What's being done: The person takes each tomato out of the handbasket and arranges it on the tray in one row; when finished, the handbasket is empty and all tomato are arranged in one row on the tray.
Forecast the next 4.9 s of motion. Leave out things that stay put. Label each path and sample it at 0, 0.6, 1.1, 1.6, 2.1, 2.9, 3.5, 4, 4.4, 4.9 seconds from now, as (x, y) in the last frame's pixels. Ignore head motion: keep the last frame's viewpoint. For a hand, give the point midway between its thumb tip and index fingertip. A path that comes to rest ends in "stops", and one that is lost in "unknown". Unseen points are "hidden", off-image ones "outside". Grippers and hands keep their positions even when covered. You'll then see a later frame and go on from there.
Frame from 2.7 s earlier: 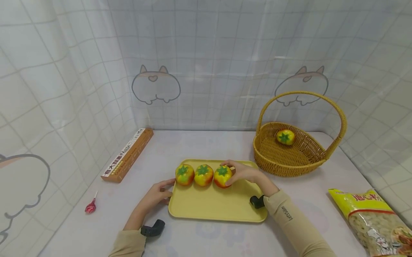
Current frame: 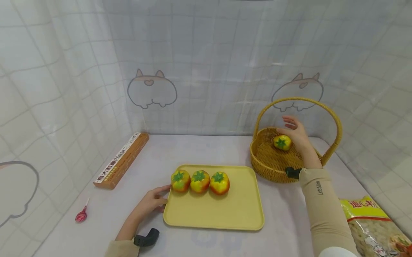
yellow-red tomato: (282, 143) (282, 143) (282, 143) (282, 143) (280, 142) (277, 140) (280, 130) (277, 126) (268, 131) (260, 142)
right hand: (276, 122) (279, 120) (276, 124) (278, 132) (275, 138) (275, 139) (278, 127) (276, 122) (268, 127) (256, 137)

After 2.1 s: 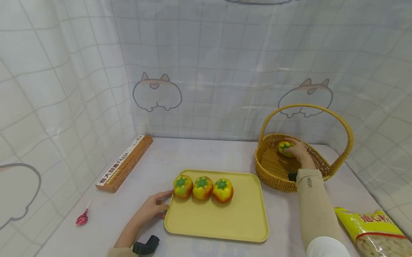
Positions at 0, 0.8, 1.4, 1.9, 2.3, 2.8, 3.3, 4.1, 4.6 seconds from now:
yellow-red tomato: (286, 148) (284, 146) (288, 136) (284, 132) (275, 137) (267, 148) (258, 162) (246, 187) (243, 191)
right hand: (281, 144) (281, 145) (284, 133) (283, 128) (275, 133) (261, 143) (251, 159) (238, 184) (234, 186)

